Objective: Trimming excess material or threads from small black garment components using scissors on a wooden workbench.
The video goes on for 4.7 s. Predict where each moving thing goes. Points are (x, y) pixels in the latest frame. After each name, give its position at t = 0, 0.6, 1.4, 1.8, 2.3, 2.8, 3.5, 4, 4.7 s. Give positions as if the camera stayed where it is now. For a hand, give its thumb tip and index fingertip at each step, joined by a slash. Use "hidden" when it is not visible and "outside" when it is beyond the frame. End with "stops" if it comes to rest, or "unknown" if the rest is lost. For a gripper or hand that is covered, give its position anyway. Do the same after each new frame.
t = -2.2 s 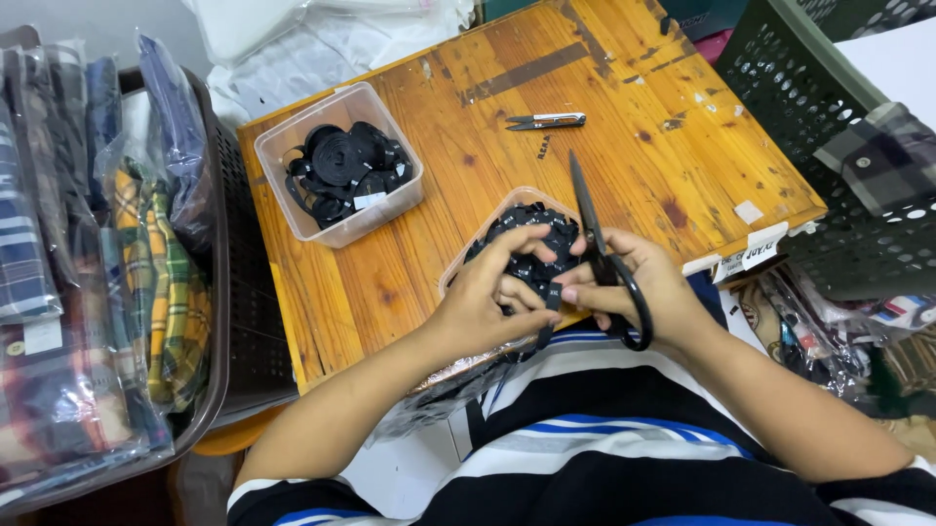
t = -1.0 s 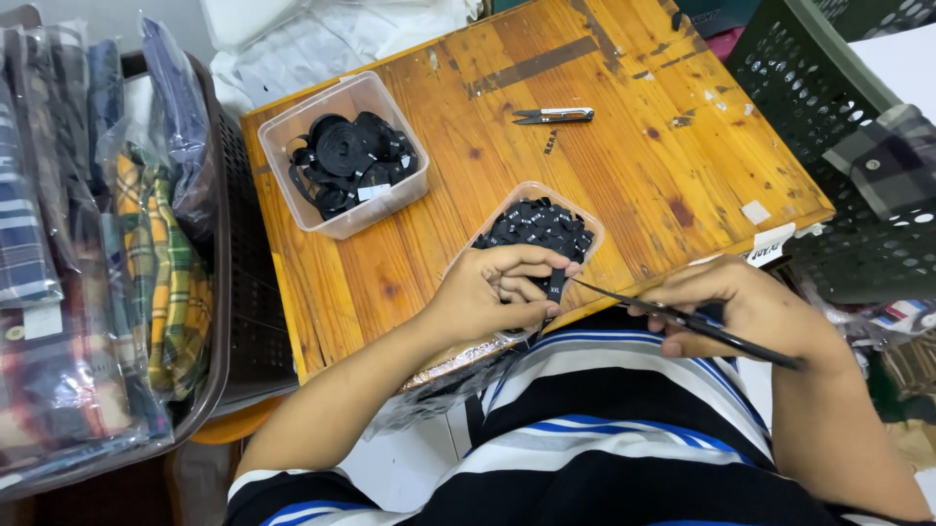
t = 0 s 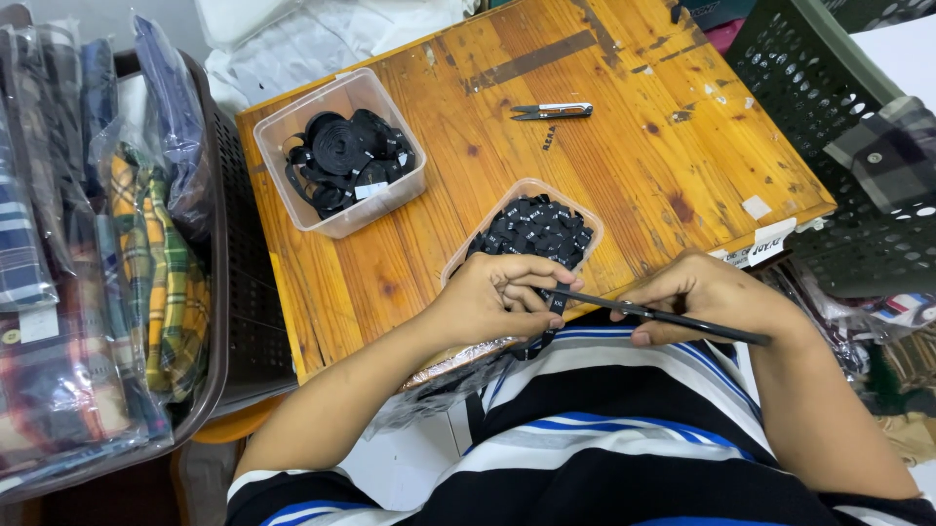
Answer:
large black scissors: (655, 316) (642, 281) (585, 268) (602, 239) (622, 245) (685, 323) (654, 321) (659, 314) (657, 312)
black label ribbon strip: (556, 305) (543, 316) (555, 298) (558, 288) (560, 294) (546, 289) (551, 292) stops
left hand: (554, 320)/(576, 284) (547, 306)/(548, 220) (557, 316)/(547, 221) (557, 312)/(561, 244) (555, 320)/(567, 278) (551, 313)/(565, 265) (557, 322)/(572, 268) (554, 324)/(572, 253) (554, 325)/(573, 252)
right hand: (632, 342)/(613, 319) (650, 330)/(617, 284) (556, 306)/(551, 252) (568, 272)/(573, 225) (590, 290)/(589, 226) (658, 351)/(632, 311) (621, 340)/(601, 313) (626, 338)/(605, 310) (621, 332)/(603, 306)

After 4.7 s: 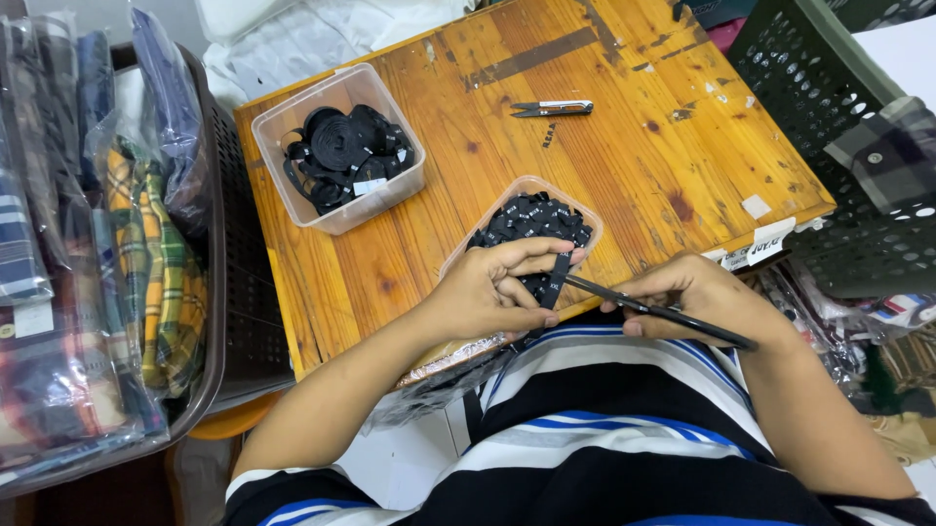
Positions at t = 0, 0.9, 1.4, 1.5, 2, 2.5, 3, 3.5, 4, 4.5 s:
large black scissors: (655, 311) (646, 284) (622, 261) (610, 259) (614, 235) (665, 270) (671, 321) (659, 311) (650, 311) (650, 314)
black label ribbon strip: (554, 286) (533, 333) (537, 322) (554, 289) (562, 282) (553, 286) (552, 286) (556, 294) (554, 303) (554, 310)
left hand: (552, 324)/(572, 250) (549, 323)/(565, 229) (551, 311)/(531, 189) (557, 308)/(535, 195) (559, 316)/(564, 249) (555, 319)/(569, 260) (555, 319)/(571, 264) (555, 327)/(576, 275) (554, 332)/(578, 280) (553, 338)/(569, 287)
right hand: (619, 331)/(602, 305) (629, 317)/(608, 283) (595, 290)/(592, 245) (575, 289)/(579, 244) (580, 272)/(587, 224) (658, 335)/(611, 256) (649, 351)/(621, 307) (627, 337)/(605, 312) stops

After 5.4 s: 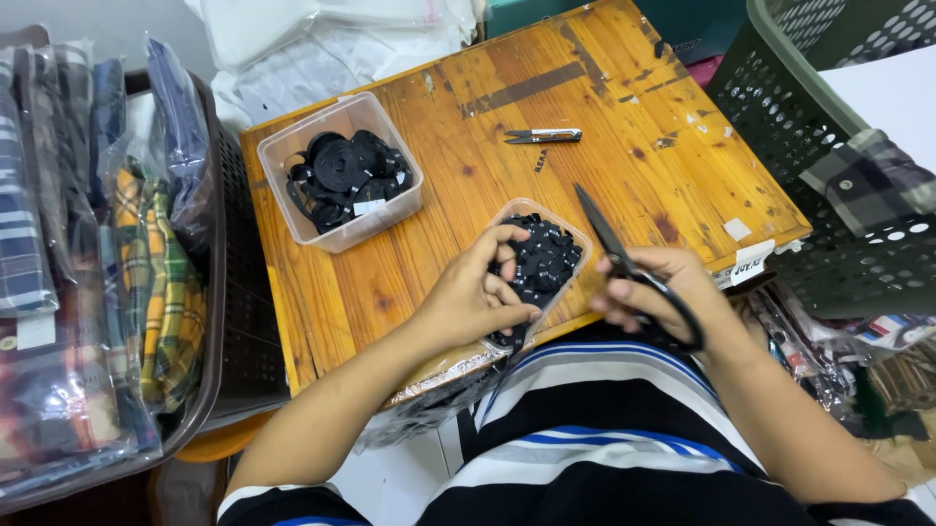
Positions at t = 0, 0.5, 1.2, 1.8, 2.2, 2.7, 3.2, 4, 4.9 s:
large black scissors: (624, 267) (582, 248) (605, 253) (632, 248) (643, 344) (636, 339) (622, 333) (620, 336) (613, 291)
black label ribbon strip: (519, 332) (521, 332) (550, 292) (551, 303) (536, 290) (538, 299) (537, 306) (535, 310) (517, 333)
left hand: (531, 316)/(527, 240) (536, 321)/(515, 230) (548, 318)/(545, 244) (549, 327)/(565, 287) (535, 312)/(546, 258) (540, 318)/(554, 270) (538, 321)/(554, 271) (533, 327)/(548, 256) (528, 318)/(516, 219)
right hand: (608, 287)/(597, 273) (554, 260)/(554, 245) (561, 287)/(577, 245) (591, 293)/(600, 227) (630, 397)/(605, 314) (638, 377)/(589, 329) (622, 362)/(576, 323) (613, 363)/(590, 332) (606, 306)/(588, 286)

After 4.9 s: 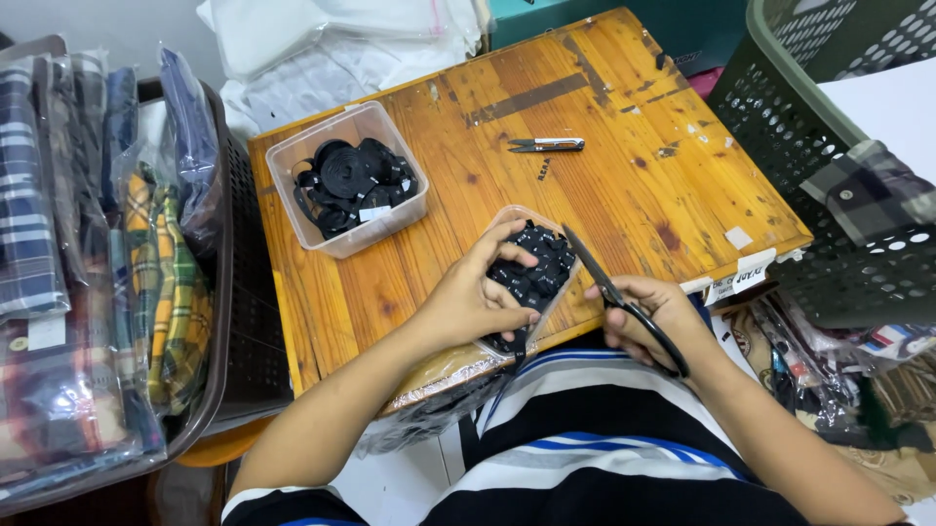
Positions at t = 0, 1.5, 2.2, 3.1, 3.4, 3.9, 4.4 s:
large black scissors: (616, 298) (656, 312) (641, 337) (631, 336) (628, 336) (626, 305) (591, 269)
black label ribbon strip: (521, 338) (545, 303) (544, 310) (543, 316) (542, 316) (523, 352) (545, 297)
left hand: (532, 323)/(520, 226) (549, 328)/(561, 278) (548, 331)/(564, 291) (549, 340)/(565, 291) (550, 334)/(565, 277) (532, 327)/(517, 234) (550, 314)/(541, 220)
right hand: (608, 312)/(591, 293) (654, 357)/(612, 304) (618, 362)/(599, 337) (614, 352)/(593, 325) (615, 362)/(591, 328) (610, 327)/(596, 294) (558, 304)/(562, 255)

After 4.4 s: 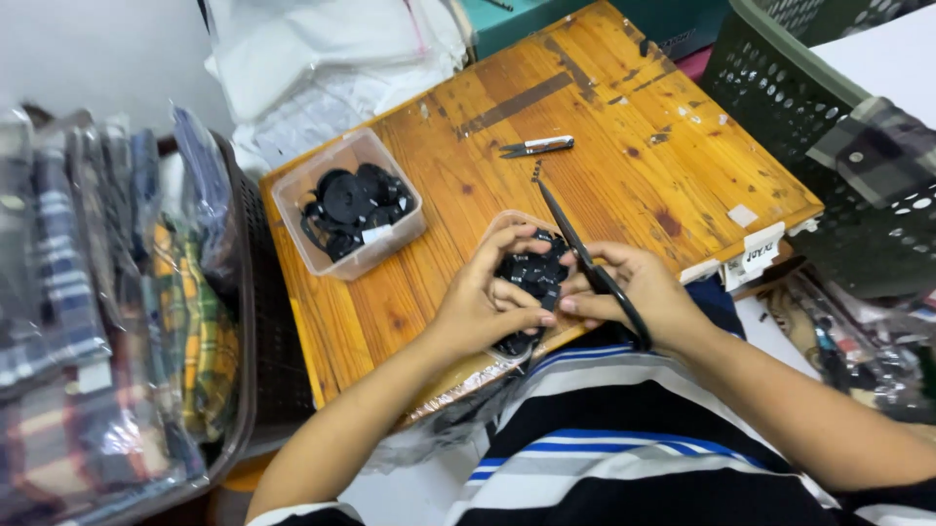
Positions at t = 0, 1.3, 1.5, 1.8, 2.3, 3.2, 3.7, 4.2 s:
large black scissors: (592, 270) (606, 266) (606, 266) (618, 265) (650, 334) (628, 331) stops
black label ribbon strip: (548, 304) (558, 307) (551, 319) (544, 320) (531, 308) (530, 322) stops
left hand: (551, 320)/(531, 231) (554, 329)/(556, 286) (555, 319)/(567, 301) (549, 327)/(558, 298) (533, 322)/(538, 285) (536, 329)/(546, 290) stops
right hand: (563, 308)/(562, 260) (568, 300)/(577, 263) (567, 297)/(576, 263) (595, 301)/(582, 250) (632, 366)/(608, 317) (617, 360)/(595, 323) stops

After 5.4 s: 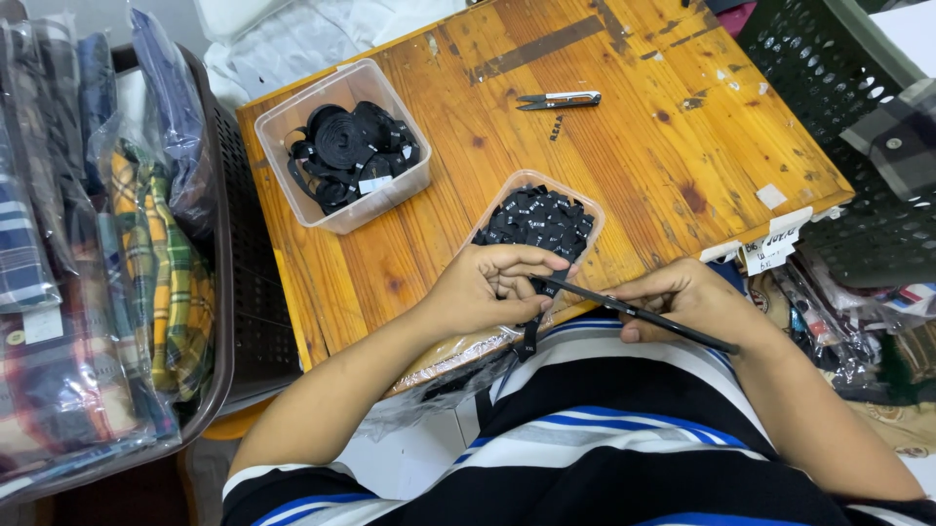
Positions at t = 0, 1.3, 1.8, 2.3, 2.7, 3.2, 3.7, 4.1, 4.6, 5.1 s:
large black scissors: (635, 311) (637, 285) (603, 256) (599, 239) (607, 225) (694, 277) (666, 322) (656, 317) stops
black label ribbon strip: (544, 297) (525, 318) (550, 294) (563, 292) (567, 287) (555, 283) stops
left hand: (547, 304)/(563, 262) (532, 289)/(511, 198) (553, 301)/(536, 199) (561, 320)/(559, 233) (557, 324)/(563, 272) (550, 313)/(562, 254) (553, 307)/(569, 259) stops
right hand: (620, 340)/(604, 295) (623, 309)/(613, 264) (579, 285)/(574, 236) (564, 271)/(568, 217) (571, 256)/(578, 206) (690, 342)/(647, 249) (647, 346)/(621, 319) (634, 343)/(603, 298) (632, 339)/(606, 306) (633, 340)/(609, 305)

